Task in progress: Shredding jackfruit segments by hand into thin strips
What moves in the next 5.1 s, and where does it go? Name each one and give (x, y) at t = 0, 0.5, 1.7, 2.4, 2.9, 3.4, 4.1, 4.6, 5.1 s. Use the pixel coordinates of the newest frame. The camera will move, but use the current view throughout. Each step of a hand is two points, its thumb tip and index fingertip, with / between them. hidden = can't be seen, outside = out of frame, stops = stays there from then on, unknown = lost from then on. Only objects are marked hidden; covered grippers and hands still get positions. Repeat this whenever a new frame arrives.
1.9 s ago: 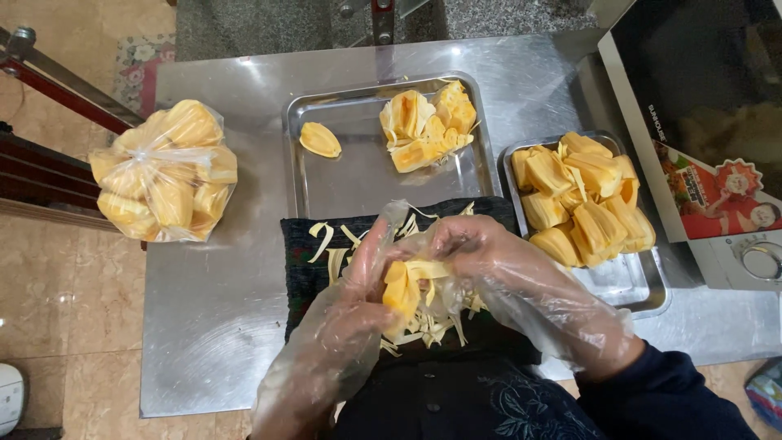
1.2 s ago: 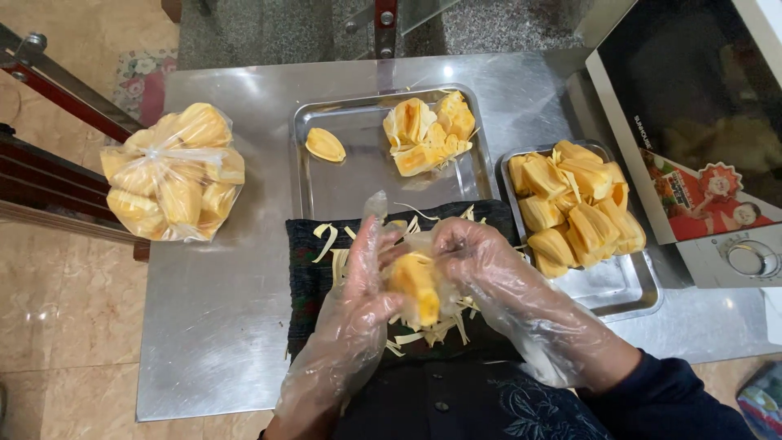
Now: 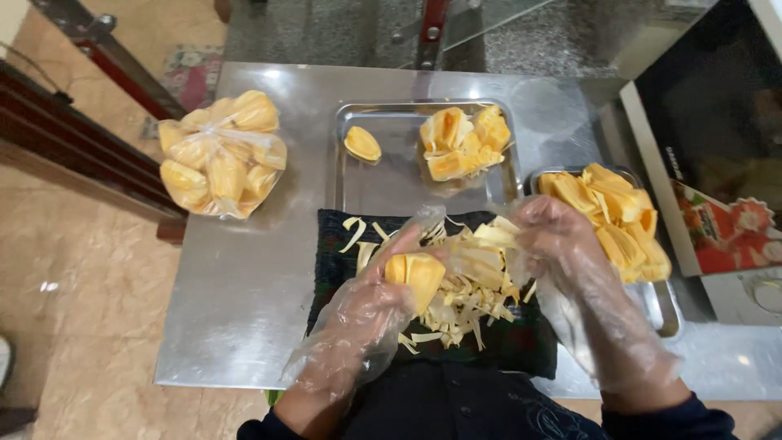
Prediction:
yellow jackfruit segment: (414, 279) (422, 269) (421, 271) (447, 279) (428, 275) (407, 259) (431, 260) (428, 266) (445, 265)
left hand: (424, 306)/(433, 212) (441, 302)/(402, 221) (403, 256)/(412, 229) (453, 304)/(432, 244) (445, 286)/(420, 222) (384, 243)/(402, 222) (408, 249)/(444, 234) (399, 252)/(438, 246) (440, 284)/(438, 242)
right hand: (521, 244)/(513, 217) (447, 279)/(459, 279) (449, 288)/(450, 279) (469, 287)/(474, 289) (486, 272)/(480, 268) (470, 282)/(470, 271) (447, 275)/(448, 241) (471, 267)/(463, 244) (474, 280)/(462, 256)

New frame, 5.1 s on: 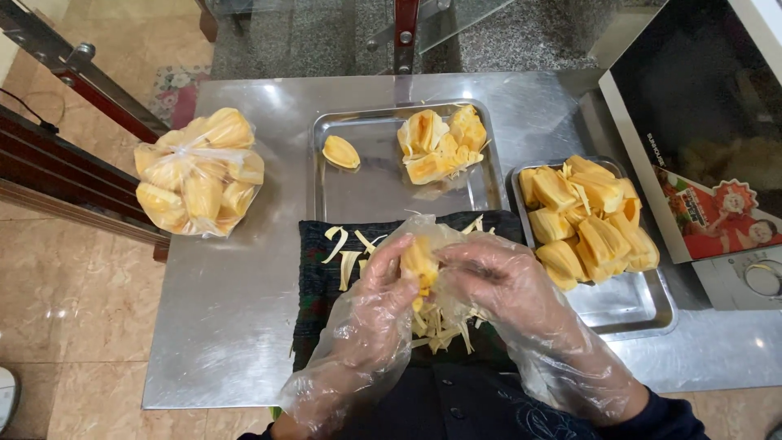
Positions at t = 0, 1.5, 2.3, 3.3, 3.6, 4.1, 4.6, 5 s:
yellow jackfruit segment: (419, 265) (415, 268) (387, 276) (391, 282) (386, 280) (401, 283) (402, 282) (405, 288)
left hand: (415, 285)/(412, 242) (418, 299)/(409, 247) (363, 265)/(392, 247) (372, 267)/(413, 261) (368, 265)/(401, 256) (378, 261)/(413, 262) (382, 266)/(417, 262) (391, 265)/(424, 267)
right hand: (448, 279)/(434, 255) (467, 253)/(462, 243) (471, 250)/(470, 234) (486, 233)/(479, 236) (452, 261)/(450, 255) (436, 285)/(437, 274) (439, 286)/(439, 277) (446, 282)/(445, 278)

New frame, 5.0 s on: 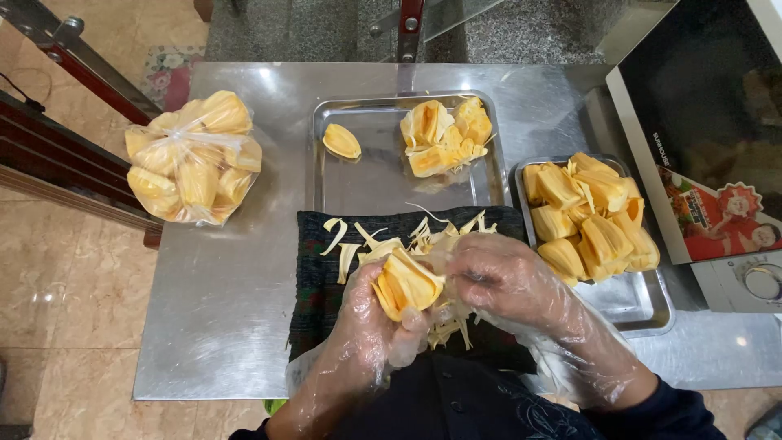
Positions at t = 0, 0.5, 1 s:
yellow jackfruit segment: (408, 284) (389, 287) (403, 267)
left hand: (393, 260)/(427, 263) (401, 298)/(406, 268) (377, 253)/(413, 240)
right hand: (451, 279)/(450, 275) (481, 242)/(494, 250) (454, 284)/(460, 284)

